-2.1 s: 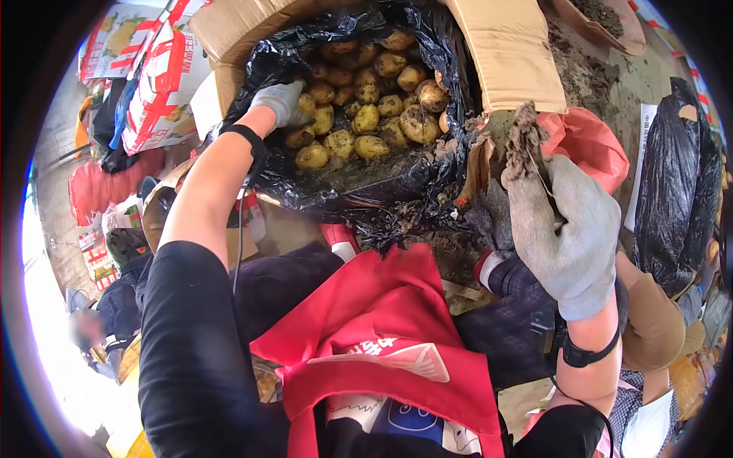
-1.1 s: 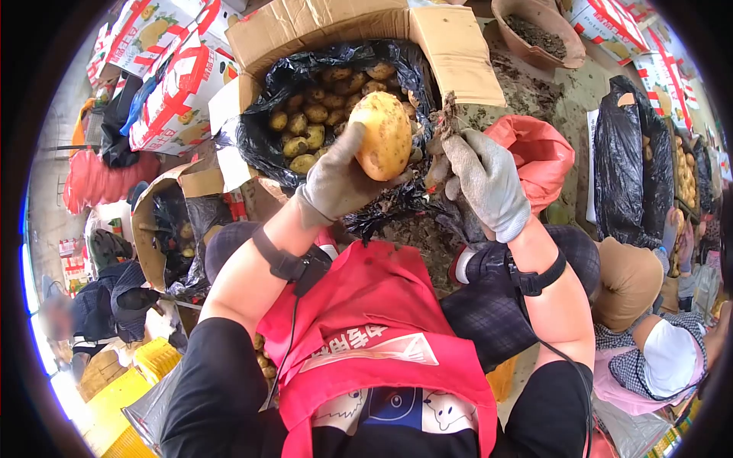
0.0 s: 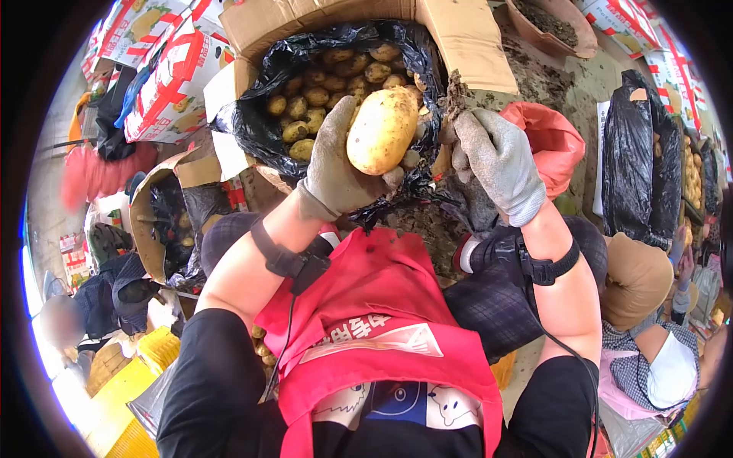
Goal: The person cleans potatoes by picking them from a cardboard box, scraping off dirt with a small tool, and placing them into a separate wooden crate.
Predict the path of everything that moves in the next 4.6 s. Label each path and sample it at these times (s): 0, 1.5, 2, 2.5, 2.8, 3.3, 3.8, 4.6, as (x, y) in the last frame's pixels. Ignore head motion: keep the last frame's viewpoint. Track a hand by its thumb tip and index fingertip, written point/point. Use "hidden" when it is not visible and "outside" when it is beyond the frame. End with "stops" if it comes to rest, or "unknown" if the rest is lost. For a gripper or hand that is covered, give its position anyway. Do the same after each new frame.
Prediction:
muddy wooden-handled knife: (455, 105) (440, 258) (641, 238) (656, 187) (642, 167) (608, 167) (543, 118) (519, 89)
smooth yellow potato: (383, 131) (383, 266) (501, 203) (510, 153) (520, 151) stops
left hand: (344, 95)/(405, 104) (359, 222)/(402, 237) (502, 174)/(511, 189) (523, 148)/(502, 141) (518, 162)/(512, 154) (390, 94)/(389, 80) (304, 151)/(317, 142) (319, 141)/(326, 118)
right hand: (459, 123)/(455, 142) (423, 188)/(391, 227) (699, 208)/(674, 171) (678, 170)/(646, 151) (664, 144)/(626, 132) (638, 127)/(599, 111) (563, 76)/(525, 80) (515, 67)/(488, 78)

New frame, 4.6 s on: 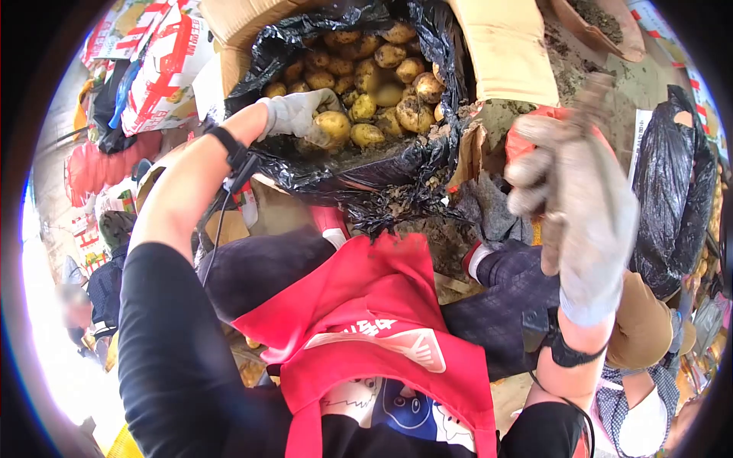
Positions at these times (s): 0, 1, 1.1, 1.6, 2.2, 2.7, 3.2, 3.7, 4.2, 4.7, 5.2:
muddy wooden-handled knife: (569, 166) (426, 192) (401, 213) (387, 215) (402, 217) (380, 245) (385, 230) (473, 180) (472, 190) (473, 189) (466, 191)
oval yellow potato: (331, 128) (386, 184) (382, 176) (383, 163) (365, 192) (386, 181) (385, 174) (380, 200) (207, 286) (237, 324) hidden
left hand: (317, 146)/(327, 114) (353, 145)/(406, 147) (347, 138)/(402, 142) (341, 125)/(394, 138) (336, 193)/(402, 163) (348, 152)/(409, 146) (343, 140)/(401, 144) (354, 219)/(404, 148) (136, 280)/(255, 242) (223, 320)/(230, 306) (207, 148)/(224, 125)
right hand: (574, 136)/(528, 129) (424, 219)/(448, 213) (407, 231)/(433, 225) (396, 231)/(422, 225) (402, 244)/(426, 235) (396, 266)/(418, 252) (401, 249)/(425, 238) (466, 210)/(481, 209) (464, 223)/(473, 205) (461, 220)/(472, 207) (459, 217)/(478, 225)

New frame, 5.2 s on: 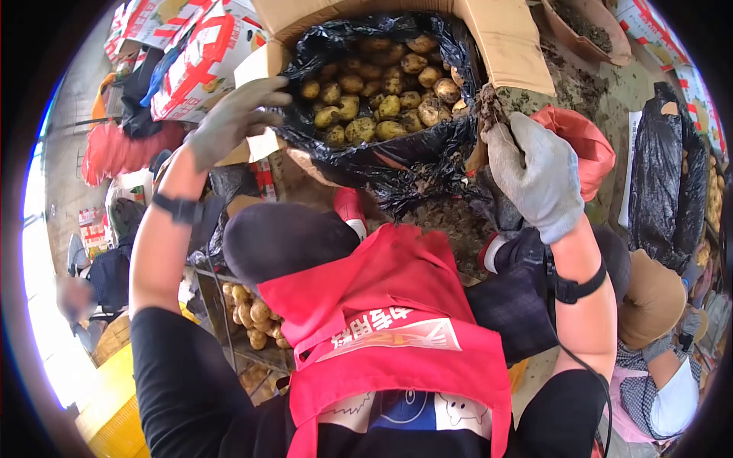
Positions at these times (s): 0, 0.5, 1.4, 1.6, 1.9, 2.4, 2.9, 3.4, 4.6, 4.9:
muddy wooden-handled knife: (494, 114) (514, 89) (508, 88) (508, 88) (506, 86) (500, 82) (499, 86) (497, 82) (482, 117) (437, 151)
long yellow potato: hidden hidden hidden hidden hidden (401, 119) (401, 119) (396, 118) (439, 149) (428, 123)
left hand: (267, 97)/(281, 88) (398, 109)/(381, 103) (379, 125)/(406, 118) (387, 127)/(401, 118) (383, 132)/(398, 123) (373, 107)/(381, 97) (370, 121)/(399, 111) (385, 128)/(395, 119) (448, 171)/(436, 103) (444, 159)/(430, 89)
right hand: (491, 131)/(505, 144) (512, 109)/(518, 97) (507, 106)/(521, 113) (509, 112)/(514, 98) (504, 112)/(507, 91) (500, 98)/(514, 108) (500, 104)/(513, 115) (503, 102)/(507, 99) (488, 140)/(493, 135) (461, 151)/(468, 148)

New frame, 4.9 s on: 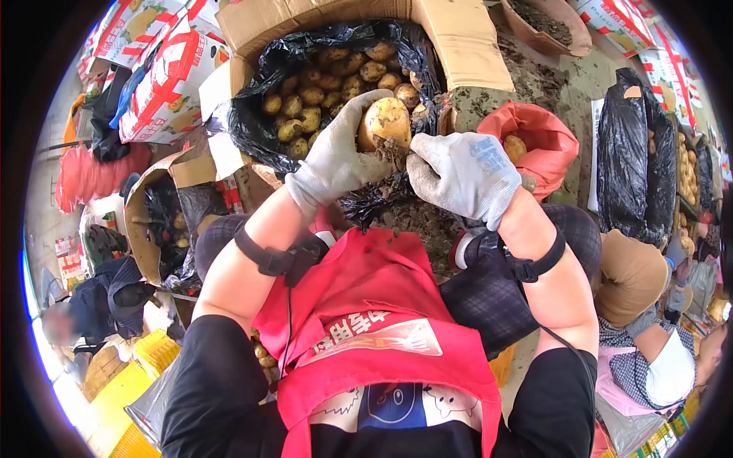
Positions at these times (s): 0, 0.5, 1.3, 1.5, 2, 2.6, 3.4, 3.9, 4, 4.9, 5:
muddy wooden-handled knife: (396, 153) (410, 154) (390, 168) (424, 114) (399, 133) (405, 123) (420, 109) (434, 104) (440, 104) (393, 134) (377, 162)
long yellow potato: (385, 126) (390, 130) (382, 121) (382, 124) (381, 125) (383, 119) (382, 116) (396, 128) (397, 134) (365, 123) (365, 123)
left hand: (404, 161)/(387, 94) (364, 107)/(397, 95) (364, 102)/(385, 96) (353, 94)/(396, 97) (356, 99)/(395, 103) (358, 95)/(395, 97) (359, 101)/(391, 97) (359, 100)/(399, 100) (366, 106)/(401, 103) (357, 117)/(387, 102) (361, 122)/(381, 103)
right hand: (420, 151)/(427, 148) (427, 163)/(436, 160) (410, 174)/(423, 171) (429, 135)/(438, 136) (409, 154)/(423, 152) (408, 145)/(423, 145) (426, 134)/(438, 135) (442, 128)/(452, 130) (448, 122)/(458, 124) (399, 158)/(415, 154) (394, 170)/(409, 165)

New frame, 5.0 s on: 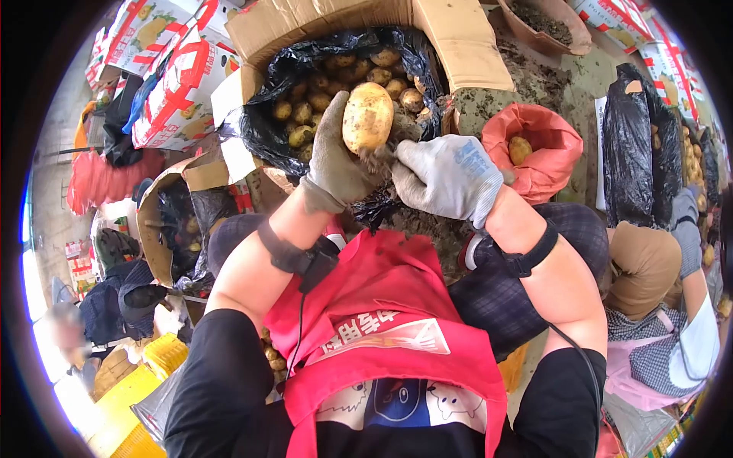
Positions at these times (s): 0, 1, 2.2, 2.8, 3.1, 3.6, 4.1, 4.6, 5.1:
muddy wooden-handled knife: (383, 159) (430, 185) (440, 147) (429, 154) (418, 109) (397, 135) (388, 110) (414, 110) (425, 94)
large muddy potato: hidden hidden (400, 88) (397, 84) (368, 77) (372, 130) (366, 116) (379, 122) (384, 125)
left hand: (366, 122)/(385, 104) (202, 326)/(212, 317) (412, 104)/(408, 97) (400, 89)/(403, 77) (344, 63)/(378, 62) (348, 105)/(380, 99) (353, 110)/(378, 97) (353, 99)/(388, 98) (351, 98)/(397, 100)
right hand: (399, 166)/(413, 162) (454, 194)/(445, 183) (463, 163)/(463, 165) (459, 161)/(456, 162) (434, 123)/(441, 124) (391, 155)/(408, 152) (391, 128)/(411, 133) (412, 127)/(430, 131) (426, 112)/(443, 118)

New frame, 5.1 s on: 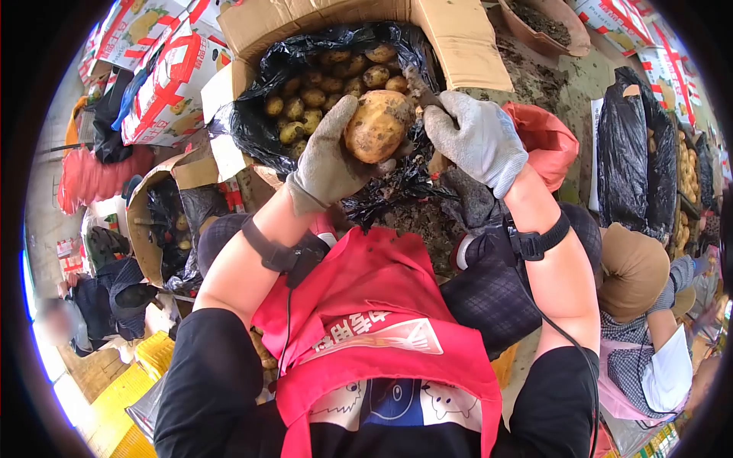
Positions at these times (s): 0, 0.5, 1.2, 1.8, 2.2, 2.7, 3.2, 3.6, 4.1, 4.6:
muddy wooden-handled knife: (424, 94) (394, 129) (405, 121) (367, 173) (383, 158) (380, 155) (386, 126) (370, 173) (373, 162) (376, 157)
large muddy potato: (379, 126) (373, 118) (382, 122) (373, 112) (380, 118) (375, 116) (358, 107) (374, 117) stops
left hand: (346, 96)/(394, 100) (348, 92)/(385, 95) (360, 96)/(396, 98) (346, 90)/(384, 96) (352, 93)/(391, 97) (349, 89)/(389, 94) (327, 83)/(375, 88) (350, 91)/(389, 102) stops
right hand: (424, 113)/(441, 119) (402, 139)/(421, 139) (411, 132)/(429, 134) (385, 173)/(403, 166) (398, 156)/(416, 153) (395, 158)/(414, 156) (390, 147)/(410, 144) (388, 169)/(406, 164) (391, 161)/(410, 155) (393, 162)/(411, 158)

